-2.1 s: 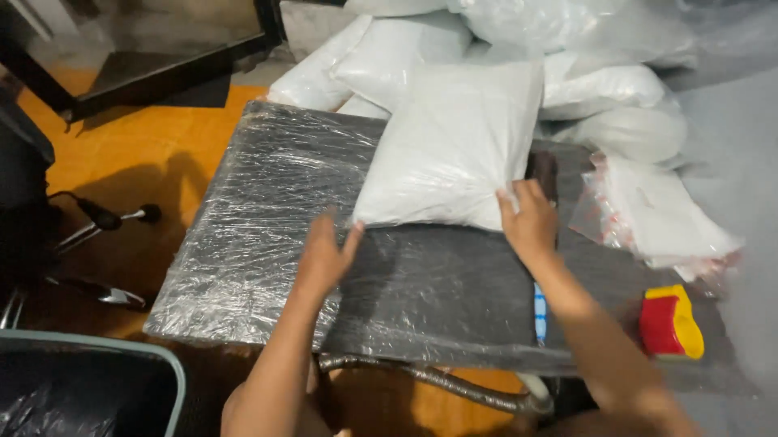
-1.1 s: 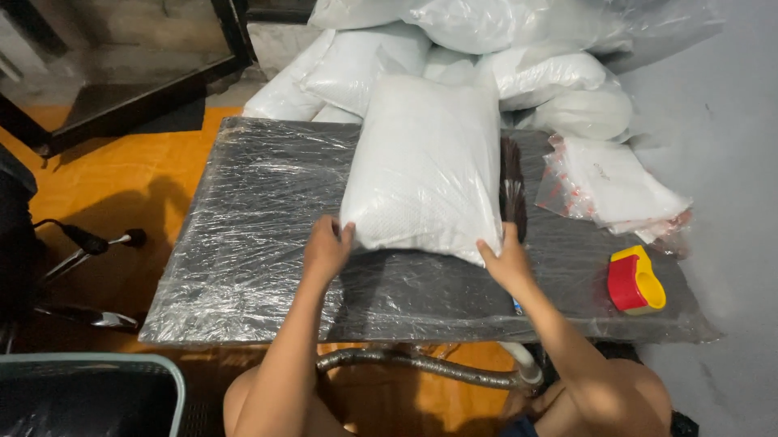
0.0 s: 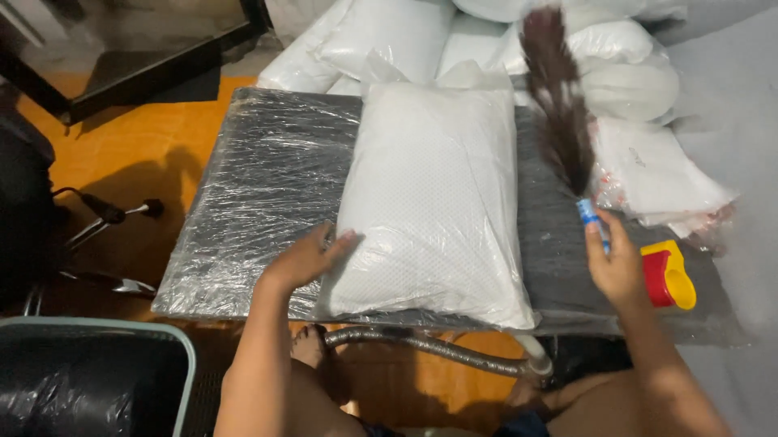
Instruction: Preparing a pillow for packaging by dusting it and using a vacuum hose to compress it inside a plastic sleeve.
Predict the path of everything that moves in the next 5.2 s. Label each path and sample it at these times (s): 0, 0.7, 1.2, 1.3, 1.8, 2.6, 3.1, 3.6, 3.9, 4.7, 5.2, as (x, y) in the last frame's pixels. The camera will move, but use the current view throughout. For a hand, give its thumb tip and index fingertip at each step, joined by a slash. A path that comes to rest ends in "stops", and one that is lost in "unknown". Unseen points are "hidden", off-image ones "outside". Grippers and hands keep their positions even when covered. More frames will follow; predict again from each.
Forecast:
feather duster with blue handle: (568, 127) (576, 153) (553, 134) (484, 144) (407, 149) (422, 127) (550, 188) (532, 191) (547, 210) (558, 219) (555, 208)
left hand: (356, 236)/(329, 225) (314, 198)/(318, 205) (349, 201)/(339, 201) (335, 191)/(320, 189) (262, 193)/(286, 197) (307, 196)/(305, 200) (315, 192)/(310, 196) (375, 208)/(340, 195) (385, 217)/(340, 196) (382, 222)/(338, 195) (383, 223)/(338, 204)
right hand: (592, 231)/(596, 214) (604, 197)/(619, 216) (592, 202)/(596, 188) (552, 217)/(555, 201) (502, 132)/(523, 112) (510, 175)/(523, 175) (589, 250)/(592, 268) (571, 267)/(577, 284) (571, 277)/(580, 297) (578, 273)/(572, 291) (580, 273)/(573, 289)

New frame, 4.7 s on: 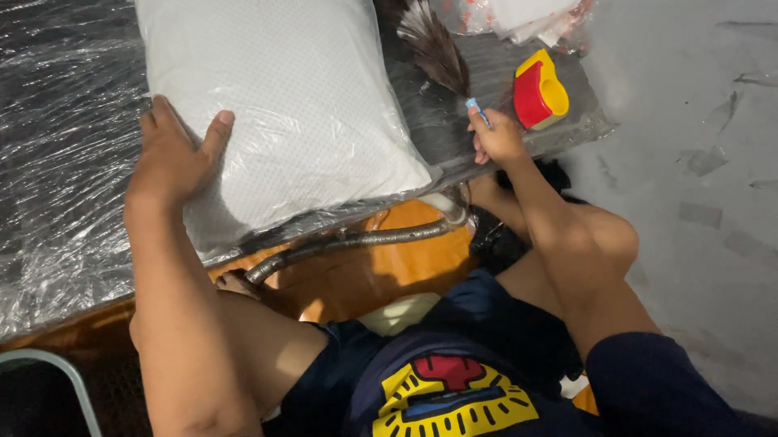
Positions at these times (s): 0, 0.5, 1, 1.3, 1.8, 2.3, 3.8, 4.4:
white pillow in clear plastic sleeve: (277, 85) (277, 85) (277, 85) (277, 85) (277, 85) (277, 85) (285, 71) (319, 133)
feather duster with blue handle: (432, 42) (424, 29) (430, 36) (427, 23) (259, 275) (370, 129) (371, 5) (371, 5)
left hand: (228, 116)/(153, 100) (228, 116)/(162, 112) (213, 130)/(154, 122) (149, 151)/(120, 144) outside/(4, 130) (55, 137)/(55, 127) (199, 103)/(170, 121) (105, 133)/(118, 121)
right hand: (473, 109)/(472, 130) (476, 109)/(473, 129) (486, 114)/(482, 119) (493, 121)/(494, 99) (432, 262)/(421, 239) (446, 229)/(437, 224) (417, 107)/(404, 99) (369, 88)/(355, 41)

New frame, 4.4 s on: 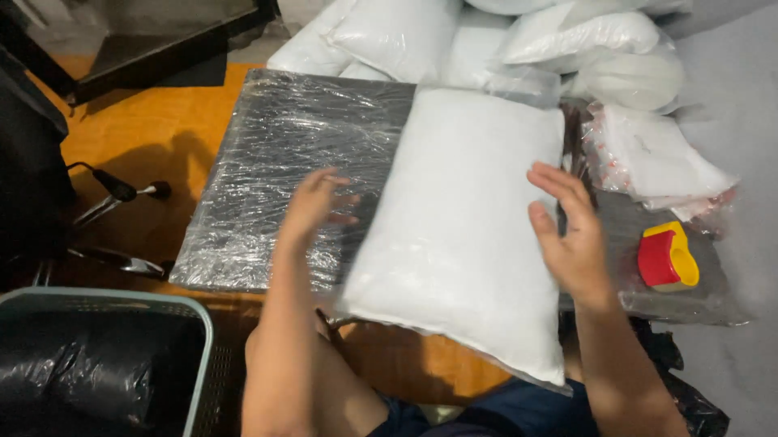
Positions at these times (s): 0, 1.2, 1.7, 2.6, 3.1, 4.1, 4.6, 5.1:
white pillow in clear plastic sleeve: (468, 225) (467, 222) (467, 222) (467, 222) (467, 222) (467, 222) (467, 224) (443, 223)
feather duster with blue handle: (573, 158) (465, 272) (416, 238) (590, 172) (583, 274) (592, 180) (587, 193) (587, 193)
left hand: (331, 178)/(335, 172) (263, 158)/(286, 155) (291, 158)/(308, 159) (402, 210)/(381, 208) (397, 212)/(372, 201) (380, 200)/(358, 198) (379, 193)/(363, 171) (306, 195)/(301, 230)
right hand: (528, 208)/(528, 176) (601, 271)/(588, 254) (536, 226)/(527, 203) (616, 248)/(618, 257) (610, 385)/(602, 398) (592, 259)/(596, 259) (523, 344)/(532, 324) (538, 283)/(586, 251)

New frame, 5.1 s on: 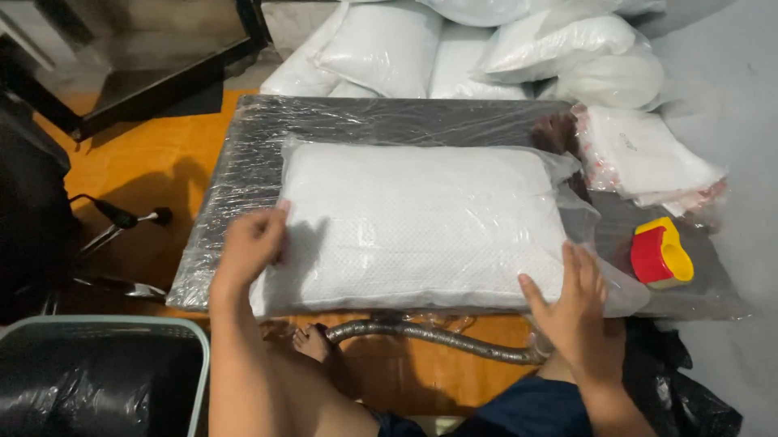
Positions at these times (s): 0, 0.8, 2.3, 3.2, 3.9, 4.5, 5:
white pillow in clear plastic sleeve: (419, 228) (403, 226) (415, 132) (405, 141) stops
feather duster with blue handle: (574, 182) (574, 182) (574, 182) (466, 176) (409, 276) (461, 204) (397, 181)
left hand: (285, 210)/(283, 245) (341, 213)/(290, 186) (347, 234)/(334, 203) (337, 219)/(309, 214) (276, 175)/(269, 186) (308, 180)/(289, 179) (300, 184)/(286, 180)
right hand: (522, 281)/(566, 246) (468, 376)/(450, 361) (534, 245)/(548, 228) (522, 255)/(525, 240) (499, 316)/(488, 290) (505, 307)/(505, 272) (447, 258)/(442, 227)

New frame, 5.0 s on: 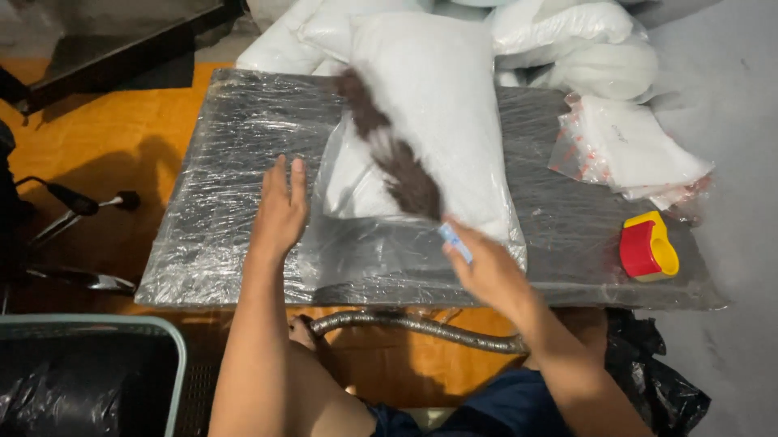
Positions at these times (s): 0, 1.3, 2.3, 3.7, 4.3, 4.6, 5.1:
white pillow in clear plastic sleeve: (423, 127) (423, 127) (433, 122) (421, 145) (400, 140) stops
feather duster with blue handle: (401, 168) (489, 229) (554, 197) (554, 197) (548, 185) (538, 126) (453, 162)
left hand: (298, 166)/(280, 161) (311, 171)/(282, 165) (359, 181)/(328, 190) (399, 207)/(364, 191) (318, 178)/(278, 176) (349, 201)/(312, 184) (223, 155)/(235, 158)
right hand: (450, 250)/(446, 217) (533, 319)/(544, 303) (506, 230)/(526, 215) (426, 263)/(423, 238) (565, 254)/(577, 245) (552, 225)/(562, 207) (526, 265)/(524, 240)

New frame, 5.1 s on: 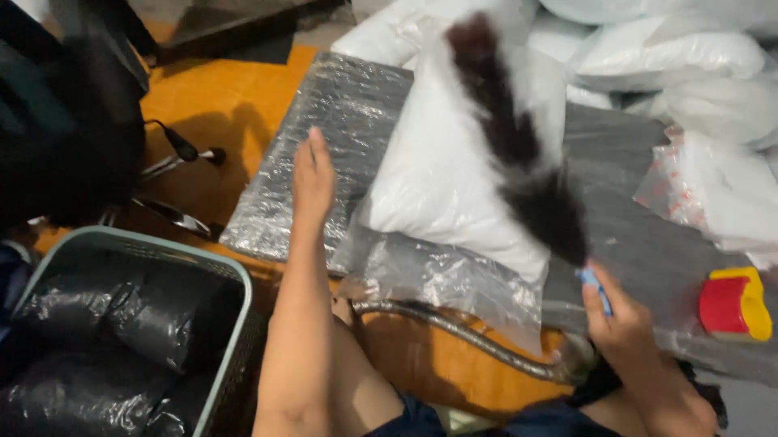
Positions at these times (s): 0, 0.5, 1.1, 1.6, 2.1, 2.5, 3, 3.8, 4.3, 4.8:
feather duster with blue handle: (529, 176) (476, 230) (444, 196) (484, 78) (489, 111) (604, 104) (543, 215) (577, 157) (605, 142) (423, 179)
left hand: (315, 137)/(321, 141) (331, 137)/(341, 156) (413, 216)/(394, 222) (424, 211)/(377, 182) (422, 205)/(376, 176) (409, 179)/(378, 181) (362, 134)/(355, 141) (428, 181)/(383, 167) (432, 177)/(387, 165) (360, 131)/(336, 123)
right hand: (590, 295)/(593, 268) (542, 332)/(540, 299) (570, 248)/(564, 220) (561, 123)/(566, 104) (588, 167)/(593, 150) (628, 199)/(631, 197) (597, 321)/(599, 309) (583, 238)/(587, 224) (593, 202)/(605, 195) (527, 197)/(519, 182)

